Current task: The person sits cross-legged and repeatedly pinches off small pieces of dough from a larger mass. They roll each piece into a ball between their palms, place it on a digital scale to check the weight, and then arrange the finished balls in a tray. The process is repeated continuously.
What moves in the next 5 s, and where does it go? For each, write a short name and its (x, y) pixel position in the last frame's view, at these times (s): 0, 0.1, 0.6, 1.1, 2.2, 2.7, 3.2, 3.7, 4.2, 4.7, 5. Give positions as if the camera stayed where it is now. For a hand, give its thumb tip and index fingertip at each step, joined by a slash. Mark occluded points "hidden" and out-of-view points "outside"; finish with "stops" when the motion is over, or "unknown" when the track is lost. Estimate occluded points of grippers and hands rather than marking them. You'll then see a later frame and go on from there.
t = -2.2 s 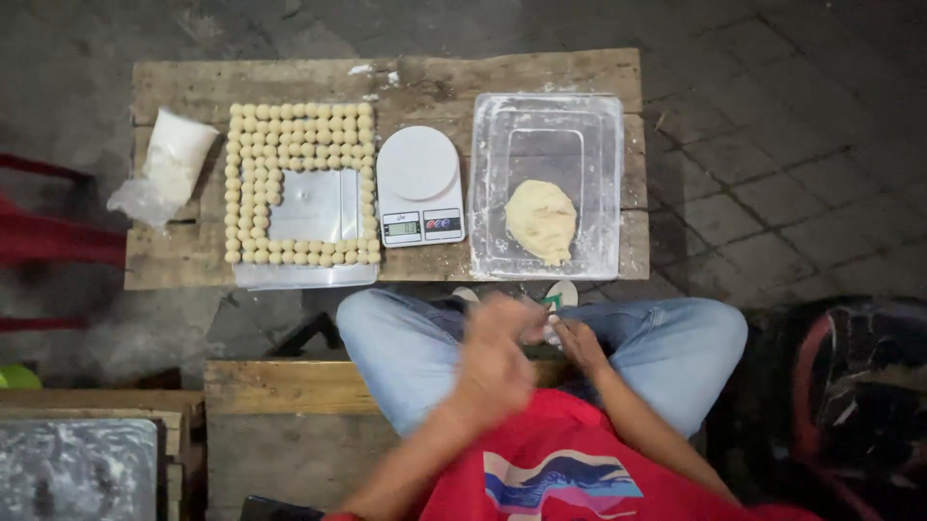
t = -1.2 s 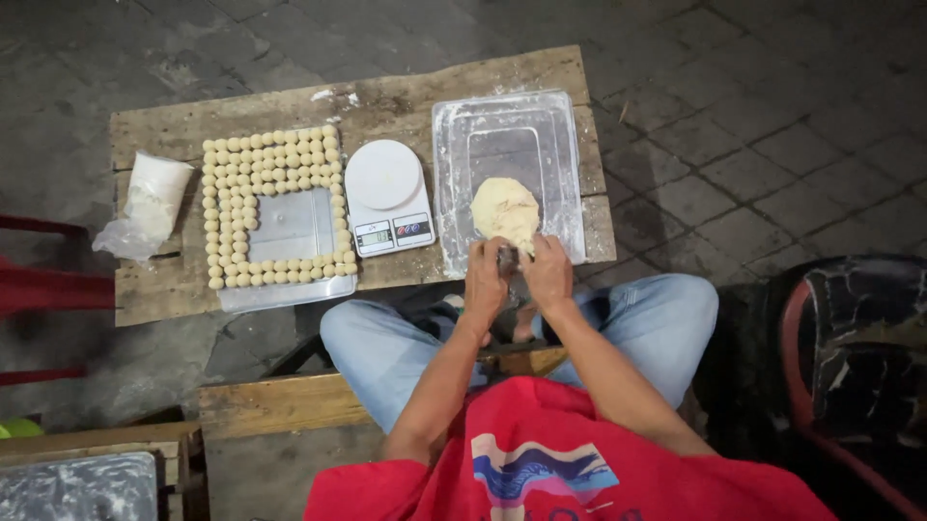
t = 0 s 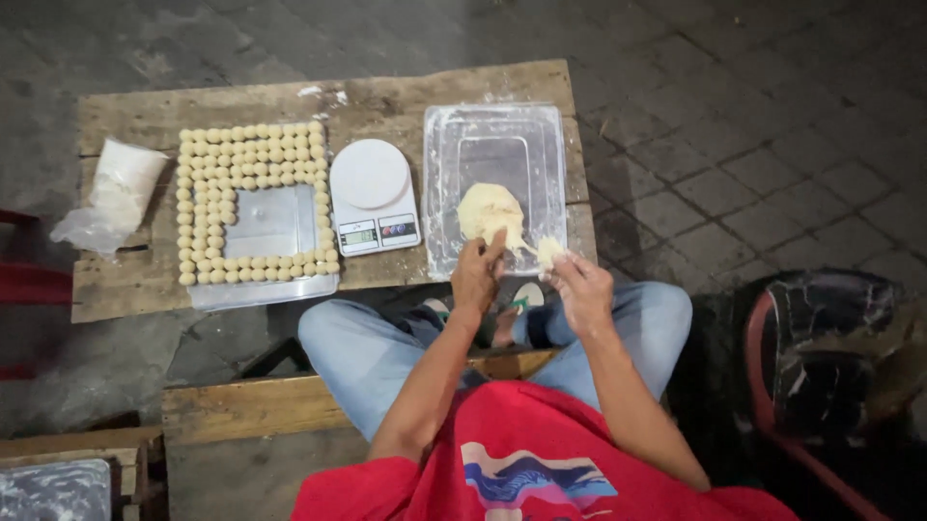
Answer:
small dough piece: (549, 252) (554, 250) (545, 242) (533, 251) (545, 245) (537, 247) (508, 245) (398, 190) (374, 175) stops
left hand: (500, 261)/(503, 241) (501, 263)/(497, 236) (534, 259)/(540, 224) (524, 259)/(527, 243) (492, 215)/(478, 202) (506, 227)/(497, 229) (504, 243)/(496, 239) (406, 187)/(397, 187) (381, 193)/(364, 170) (436, 230)/(435, 213) (501, 270)/(499, 262)
right hand: (557, 260)/(562, 257) (566, 257)/(564, 251) (550, 254)/(556, 243) (531, 256)/(541, 244) (555, 251)/(554, 241) (542, 249)/(549, 248) (517, 265)/(516, 244) (522, 269)/(525, 260) (539, 280)/(541, 276) (541, 256)/(546, 250) (526, 264)/(536, 250)

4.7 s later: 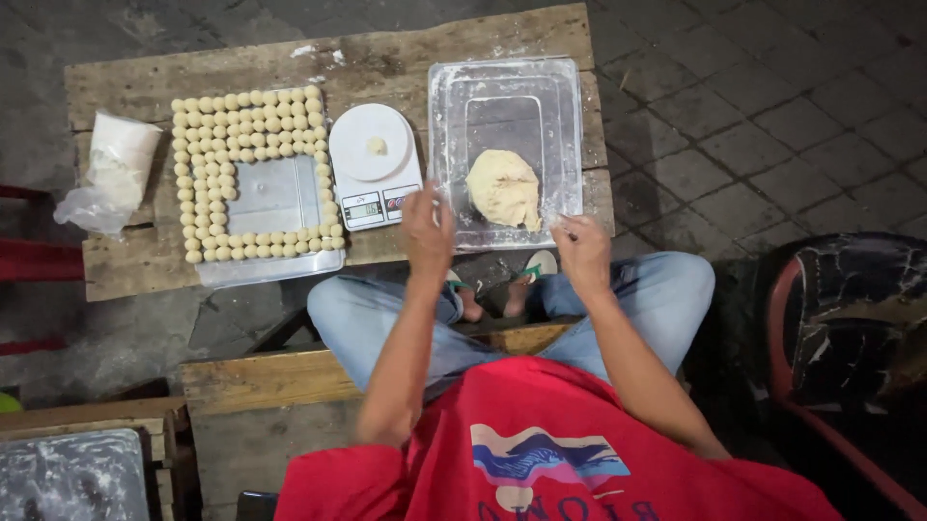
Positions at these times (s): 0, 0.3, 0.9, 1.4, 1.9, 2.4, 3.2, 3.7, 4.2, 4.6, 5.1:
small dough piece: (377, 146) (377, 146) (377, 146) (377, 146) (377, 146) (377, 146) (370, 136) (508, 275) (515, 276) (506, 292) (512, 282)
left hand: (441, 201)/(440, 182) (511, 242)/(508, 234) (511, 249)/(512, 235) (531, 252)/(526, 231) (518, 239)/(512, 229) (409, 169)/(393, 164) (374, 136)/(373, 139) (501, 281)/(500, 275) (507, 283)/(508, 271) (497, 289)/(500, 298) (493, 272)/(505, 256)
right hand: (554, 226)/(558, 220) (538, 234)/(548, 218) (553, 235)/(560, 233) (555, 245)/(556, 245) (542, 249)/(527, 243) (554, 252)/(550, 236) (551, 255)/(551, 247) (517, 279)/(516, 263) (522, 282)/(517, 281) (507, 296)/(514, 291) (512, 286)/(506, 282)

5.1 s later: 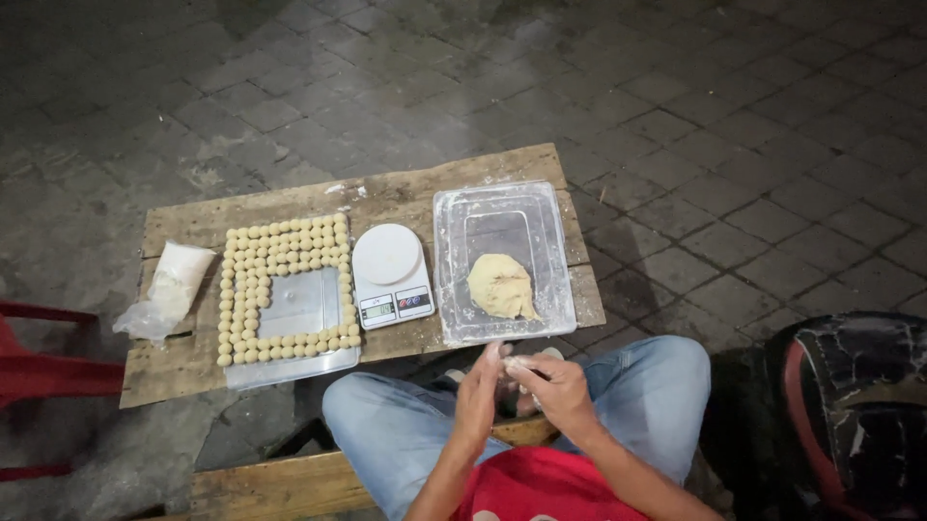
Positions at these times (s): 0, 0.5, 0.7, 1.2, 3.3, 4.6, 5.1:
small dough piece: (511, 365) (499, 352) (494, 347) (481, 334) (480, 362) (259, 316) hidden
left hand: (493, 355)/(504, 343) (487, 349)/(492, 338) (485, 339)/(491, 329) (467, 316)/(493, 309) (471, 350)/(483, 353) (266, 319)/(249, 314) (449, 324)/(446, 317)
right hand: (511, 369)/(506, 367) (510, 406)/(492, 364) (508, 399)/(492, 351) (532, 364)/(511, 322) (520, 353)/(508, 315) (524, 385)/(532, 382) (533, 331)/(546, 323)

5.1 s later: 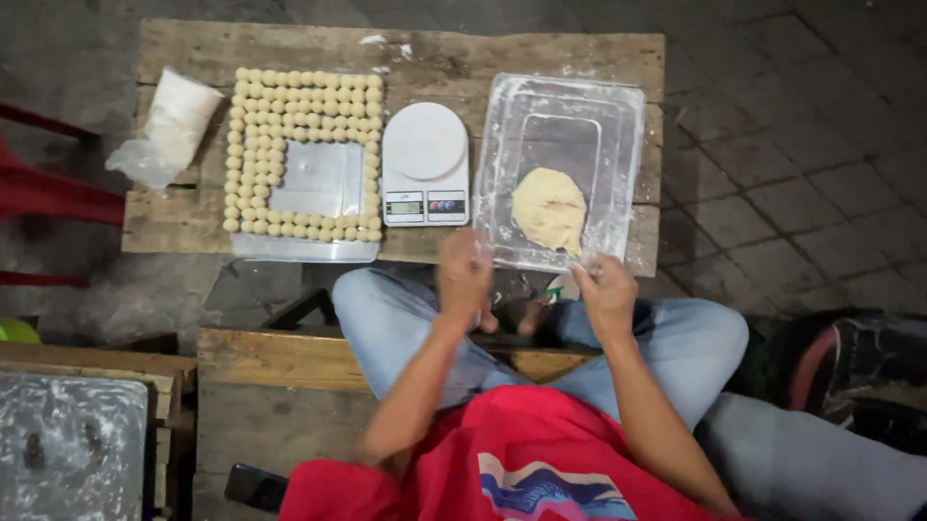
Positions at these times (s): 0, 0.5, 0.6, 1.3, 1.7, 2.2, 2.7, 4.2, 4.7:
small dough piece: hidden hidden hidden (587, 242) (594, 232) (580, 247) (597, 247) (510, 234) (472, 198)
left hand: (485, 243)/(482, 235) (569, 271)/(569, 229) (570, 266)/(573, 228) (571, 255)/(569, 219) (561, 283)/(567, 223) (562, 263)/(574, 225) (568, 271)/(555, 226) (514, 240)/(504, 236) (426, 143)/(428, 135)
right hand: (572, 267)/(589, 261) (570, 248)/(583, 230) (574, 245)/(581, 230) (587, 251)/(595, 239) (578, 250)/(599, 222) (581, 254)/(584, 247) (623, 256)/(612, 260) (584, 299)/(586, 268) (558, 319)/(555, 307)

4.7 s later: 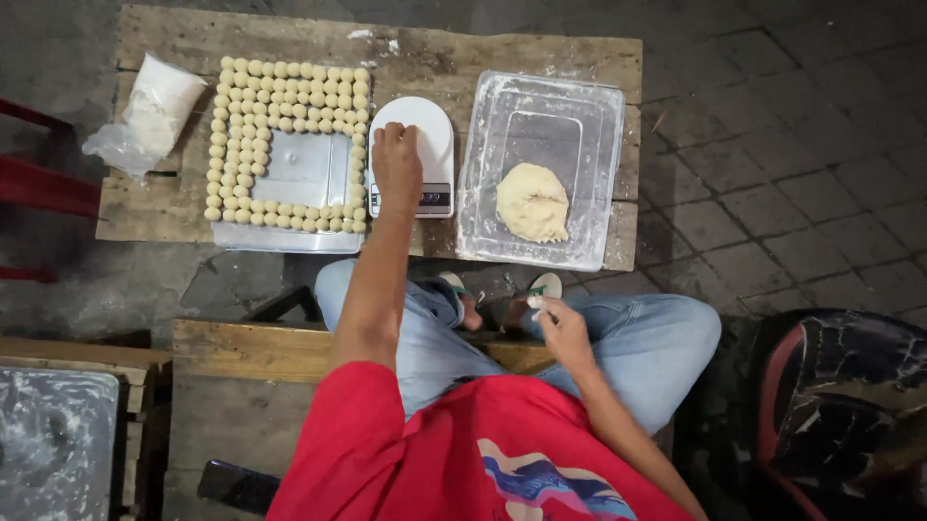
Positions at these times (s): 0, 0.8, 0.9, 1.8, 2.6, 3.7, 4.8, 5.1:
small dough piece: (455, 190) (400, 138) (400, 138) (400, 138) (473, 261) (507, 311) hidden hidden
left hand: (411, 137)/(413, 128) (470, 242)/(471, 246) (499, 293)/(497, 291) (408, 191)/(404, 187) (474, 264)/(466, 251) (485, 292)/(497, 298) (484, 290)/(514, 261) (487, 286)/(501, 258)
right hand: (538, 313)/(536, 302) (529, 320)/(532, 314) (531, 326)/(529, 320) (529, 312)/(540, 309) (516, 311)/(522, 303) (502, 314)/(511, 309) (453, 332)/(441, 274) (441, 349)/(422, 289)

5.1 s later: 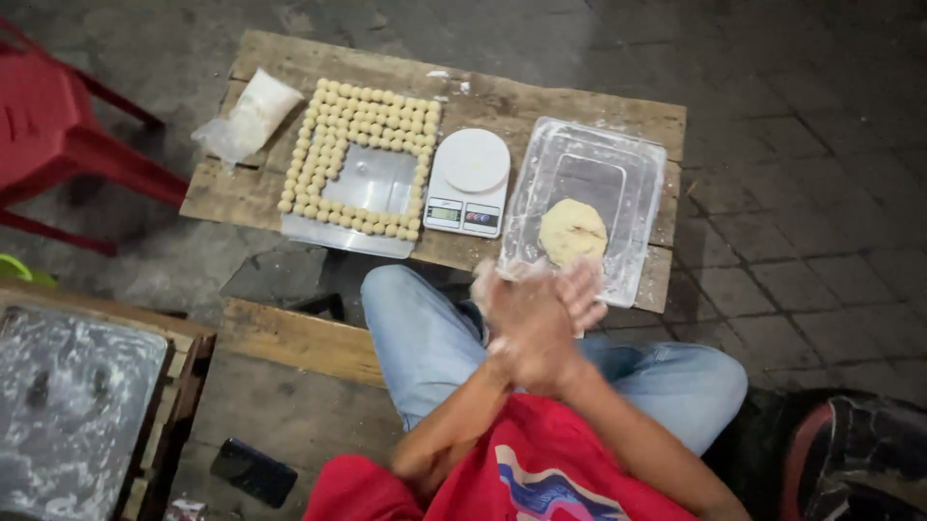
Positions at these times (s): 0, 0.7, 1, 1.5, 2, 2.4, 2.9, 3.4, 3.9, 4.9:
small dough piece: hidden (530, 285) (501, 268) (350, 194) hidden hidden hidden hidden hidden hidden
small dough piece: hidden hidden hidden hidden hidden hidden hidden hidden (591, 281) (563, 260)
left hand: (537, 294)/(551, 272) (530, 267)/(544, 261) (506, 268)/(511, 253) (358, 197)/(346, 184) (323, 180)/(321, 172) (333, 189)/(326, 183) (534, 282)/(539, 271) (570, 320)/(583, 265) (586, 288)/(589, 261) (561, 265)/(556, 261)
right hand: (492, 341)/(484, 282) (535, 268)/(544, 217) (592, 284)/(581, 260) (552, 333)/(547, 348) (548, 332)/(549, 337) (550, 340)/(555, 339) (605, 288)/(614, 286) (588, 264)/(601, 254) (590, 286)/(601, 282) (614, 288)/(603, 289)

